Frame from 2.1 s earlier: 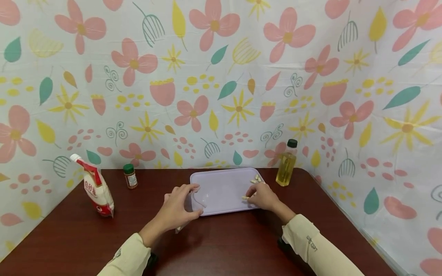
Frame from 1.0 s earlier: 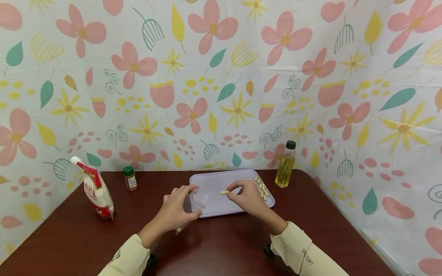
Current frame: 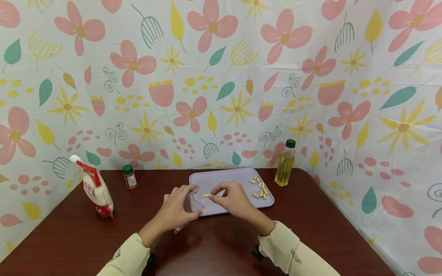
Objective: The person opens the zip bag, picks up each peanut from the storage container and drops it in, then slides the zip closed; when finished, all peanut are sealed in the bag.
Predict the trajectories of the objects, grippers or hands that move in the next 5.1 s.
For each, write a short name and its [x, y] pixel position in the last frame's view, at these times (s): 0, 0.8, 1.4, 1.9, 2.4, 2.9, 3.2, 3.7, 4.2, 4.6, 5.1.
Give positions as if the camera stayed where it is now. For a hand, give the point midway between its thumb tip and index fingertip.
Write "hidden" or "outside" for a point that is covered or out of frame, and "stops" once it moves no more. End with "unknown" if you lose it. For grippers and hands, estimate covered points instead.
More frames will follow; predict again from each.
left hand: [208, 199] [208, 199] [207, 199] [205, 198] [205, 199] [206, 199] [205, 198] [202, 195] [203, 194] [203, 191] [203, 190]
right hand: [216, 197] [213, 200] [218, 198] [231, 199] [246, 198] [257, 196] [260, 195] [257, 195] [251, 197] [252, 197] [256, 195]

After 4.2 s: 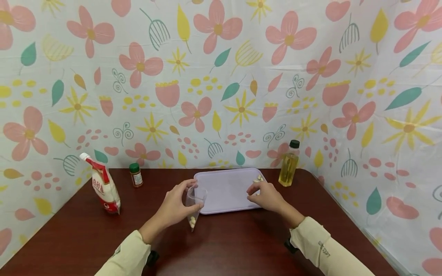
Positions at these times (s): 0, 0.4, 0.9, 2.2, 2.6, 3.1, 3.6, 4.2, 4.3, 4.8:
peanut in shell: hidden hidden hidden [259, 195] [259, 195] [257, 195] [257, 196] [255, 196] [254, 196] [248, 192]
right hand: [254, 196] [255, 196] [260, 194] [268, 194] [266, 197] [265, 198] [265, 198] [262, 198] [261, 197] [256, 192]

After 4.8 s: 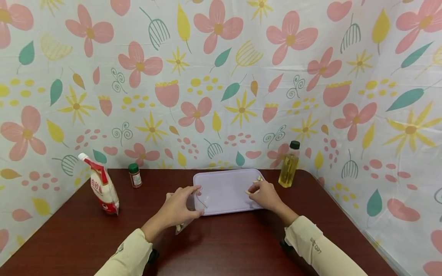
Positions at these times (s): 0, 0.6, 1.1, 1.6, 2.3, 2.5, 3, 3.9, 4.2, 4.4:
peanut in shell: [248, 193] [237, 192] [226, 193] [216, 196] [204, 203] hidden hidden hidden hidden hidden
right hand: [256, 193] [245, 193] [236, 194] [226, 196] [214, 199] [218, 199] [230, 201] [255, 201] [264, 199] [267, 200]

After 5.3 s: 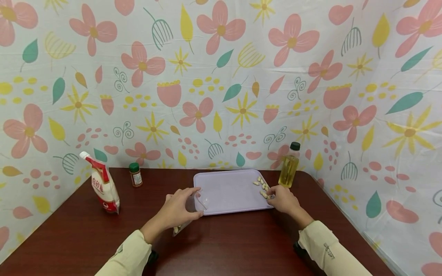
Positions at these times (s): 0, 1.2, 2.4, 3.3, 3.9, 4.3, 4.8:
peanut in shell: [269, 197] [269, 198] [254, 198] [233, 200] [217, 200] [207, 201] hidden
right hand: [274, 198] [276, 202] [261, 198] [239, 200] [224, 200] [215, 201] [218, 203]

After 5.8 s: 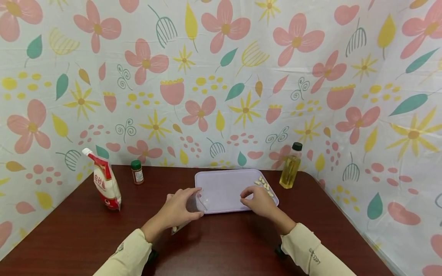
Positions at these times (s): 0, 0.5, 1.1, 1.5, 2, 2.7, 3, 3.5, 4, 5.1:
peanut in shell: hidden hidden hidden hidden hidden [263, 193] [261, 196] [256, 192] [242, 192] [219, 196]
right hand: [248, 199] [258, 197] [268, 196] [271, 195] [271, 194] [269, 195] [268, 197] [264, 194] [250, 192] [226, 197]

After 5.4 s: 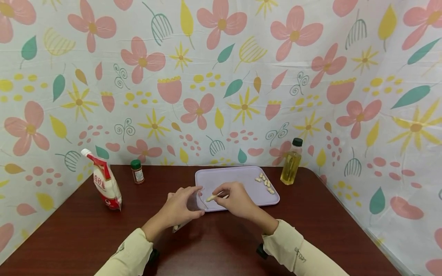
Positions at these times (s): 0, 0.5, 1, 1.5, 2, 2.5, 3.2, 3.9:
left hand: [210, 200] [211, 200] [207, 194] [203, 191] [203, 192] [206, 194] stops
right hand: [220, 198] [218, 200] [227, 199] [245, 201] [267, 193] [275, 190] stops

